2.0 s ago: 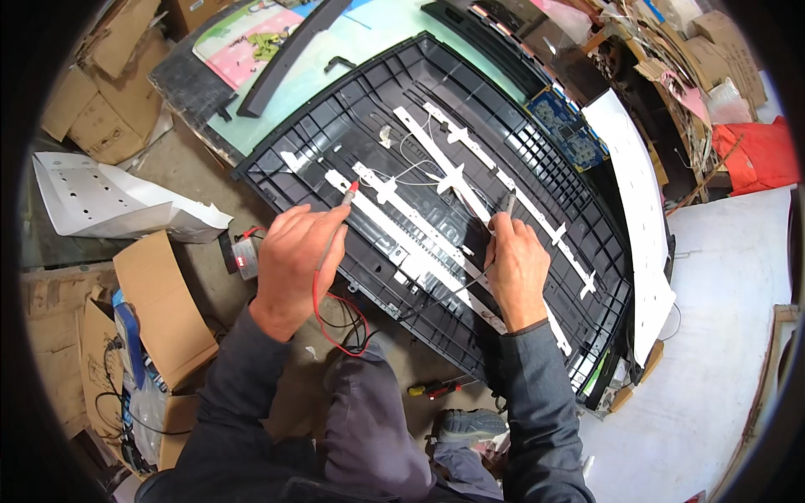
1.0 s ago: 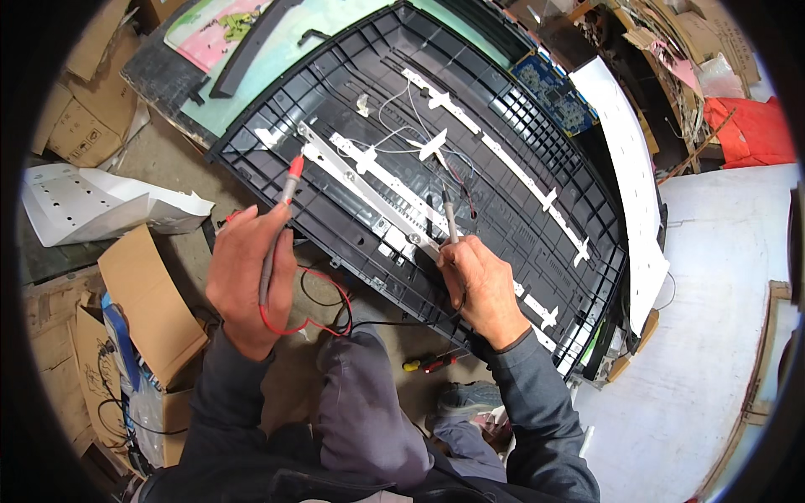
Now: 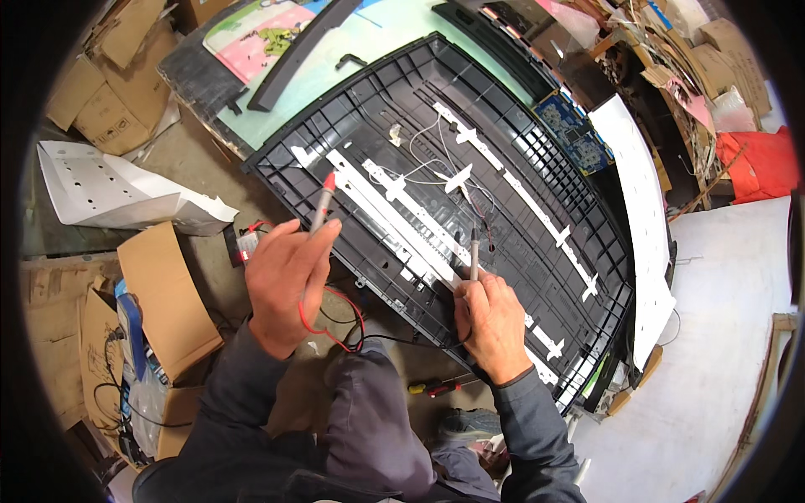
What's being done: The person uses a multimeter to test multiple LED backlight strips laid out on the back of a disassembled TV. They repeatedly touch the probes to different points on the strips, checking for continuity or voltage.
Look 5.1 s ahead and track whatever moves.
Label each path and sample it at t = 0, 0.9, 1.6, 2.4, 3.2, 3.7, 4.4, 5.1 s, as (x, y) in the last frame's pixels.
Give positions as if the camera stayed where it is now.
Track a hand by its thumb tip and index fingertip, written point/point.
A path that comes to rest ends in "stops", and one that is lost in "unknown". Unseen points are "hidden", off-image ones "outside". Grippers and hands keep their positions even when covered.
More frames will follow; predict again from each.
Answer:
red test probe: (320, 214) (299, 267) (337, 364) (343, 361) (339, 343) (328, 350) (327, 369) (385, 372)
black test probe: (474, 258) (345, 266) (381, 376) (393, 355) (384, 336) (378, 336) (377, 359) (432, 358)
white LED strip: (443, 264) (450, 273) (460, 272) (482, 282) (628, 389) (595, 409) (601, 390) (581, 403)
white LED strip: (434, 269) (434, 269) (456, 282) (473, 281) (633, 403) (599, 416) (603, 395) (583, 408)
left hand: (321, 249)/(332, 225) (326, 319)/(317, 279) (350, 408)/(352, 375) (361, 382)/(367, 350) (353, 363)/(359, 328) (344, 367)/(350, 331) (348, 394)/(346, 354) (394, 390)/(404, 356)
right hand: (465, 308)/(461, 291) (503, 336)/(512, 305) (492, 313)/(500, 298) (486, 303)/(499, 288) (616, 405)/(613, 397) (599, 411)/(593, 407) (595, 392)/(599, 389) (580, 404)/(588, 402)

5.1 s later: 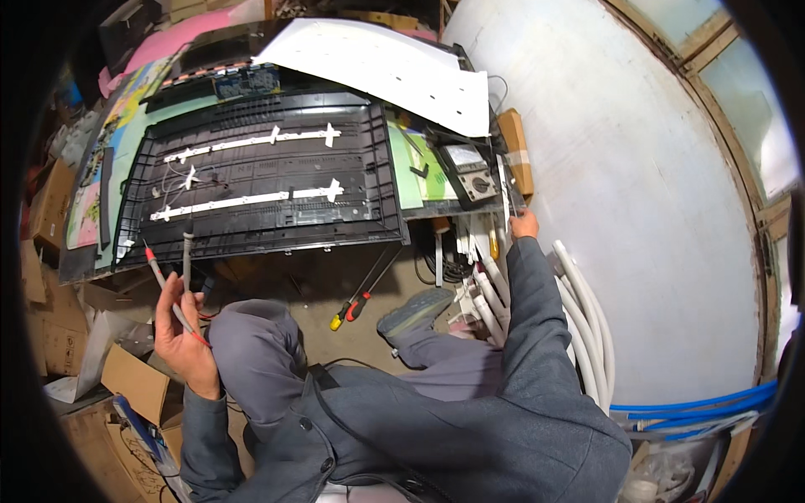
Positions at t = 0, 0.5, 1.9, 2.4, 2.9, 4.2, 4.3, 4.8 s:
red test probe: (166, 287) (197, 272) (136, 180) (156, 178) stops
black test probe: (187, 264) (219, 252) (184, 143) (190, 155) stops
left hand: (184, 297)/(172, 273) (220, 282)/(210, 260) (141, 171)/(143, 170) (160, 176)/(159, 164) (161, 183)/(161, 170) stops
right hand: (508, 218)/(517, 210) (472, 187)/(471, 173) (177, 140)/(182, 147) (183, 157)/(185, 154) stops

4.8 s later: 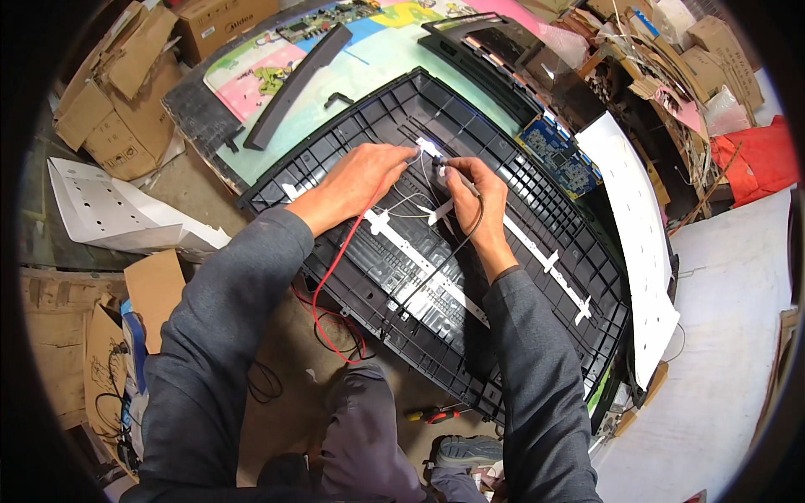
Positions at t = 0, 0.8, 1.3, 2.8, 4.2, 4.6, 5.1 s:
red test probe: (401, 157) (438, 182) (438, 183) (448, 188) (476, 220) (482, 219) (475, 221)
black test probe: (457, 175) (505, 221) (492, 219) (515, 232) (519, 255) (524, 253) (531, 257)
left hand: (403, 168)/(413, 151) (432, 198)/(450, 179) (431, 198)/(451, 178) (438, 205)/(457, 184) (468, 236)/(485, 218) (473, 234)/(491, 216) (472, 243)/(470, 234)
right hand: (449, 171)/(450, 165) (495, 217)/(497, 205) (482, 212)/(484, 203) (504, 226)/(508, 212) (510, 252)/(515, 239) (516, 249)/(520, 237) (523, 248)/(523, 238)

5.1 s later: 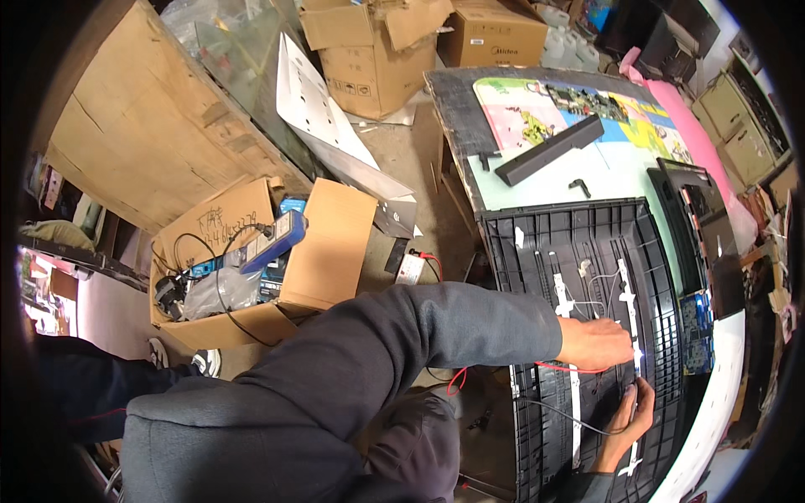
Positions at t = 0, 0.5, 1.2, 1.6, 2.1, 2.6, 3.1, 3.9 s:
black test probe: (634, 400) (632, 389) (625, 430) (625, 430) (623, 429) (625, 427) (625, 428) (616, 460)
left hand: (607, 361)/(610, 354) (615, 350)/(625, 348) (610, 364)/(630, 361) (608, 362)/(628, 359) stops
right hand: (635, 388)/(638, 381) (631, 382)/(636, 376) (621, 424)/(635, 417) (623, 425)/(635, 417) (621, 422)/(634, 415) (623, 421)/(634, 413) (621, 423)/(634, 415) (616, 453)/(628, 447)

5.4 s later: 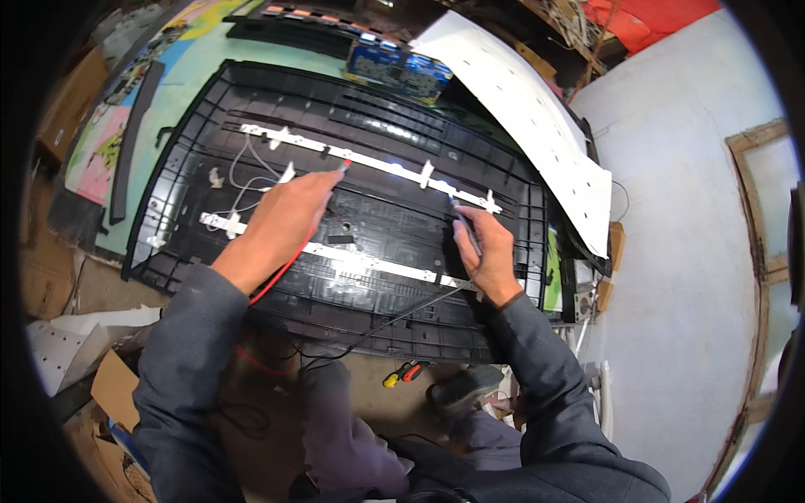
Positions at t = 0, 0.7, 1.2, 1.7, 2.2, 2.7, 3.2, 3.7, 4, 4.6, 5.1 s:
red test probe: (337, 174) (333, 171) (335, 171) (334, 171) (333, 171) (336, 176) (265, 142) (235, 148) stops
black test probe: (464, 224) (501, 244) (498, 241) (494, 239) (495, 237) (500, 240) stops
left hand: (320, 199)/(340, 169) (320, 194)/(333, 172) (319, 194)/(331, 171) (318, 195)/(330, 170) (318, 195)/(333, 170) (329, 198)/(340, 170) (263, 164)/(270, 137) (234, 165)/(238, 141) stops
right hand: (456, 224)/(459, 208) (494, 238)/(499, 222) (490, 237)/(495, 221) (487, 236)/(493, 221) (489, 235)/(493, 221) stops

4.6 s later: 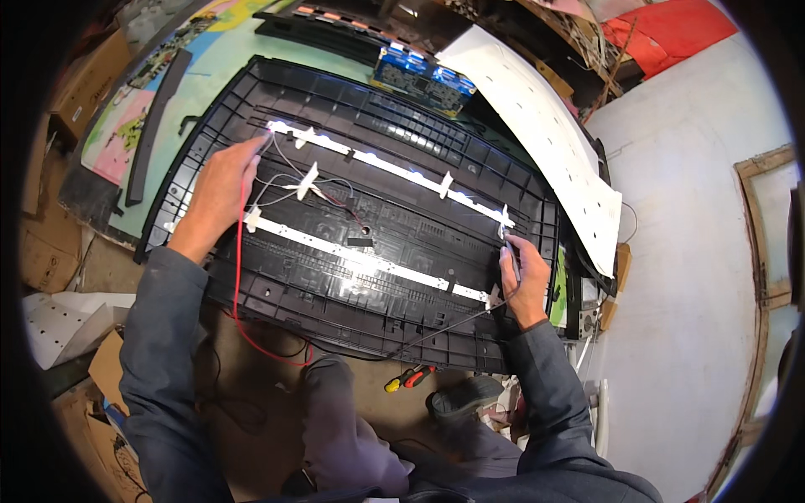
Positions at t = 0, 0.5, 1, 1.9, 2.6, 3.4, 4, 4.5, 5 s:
black test probe: (512, 253) (514, 255) (498, 233) (316, 146) (305, 138) stops
right hand: (505, 250)/(510, 237) (508, 250)/(511, 237) (487, 228)/(490, 207) (301, 144)/(303, 128) (289, 137)/(292, 126) stops

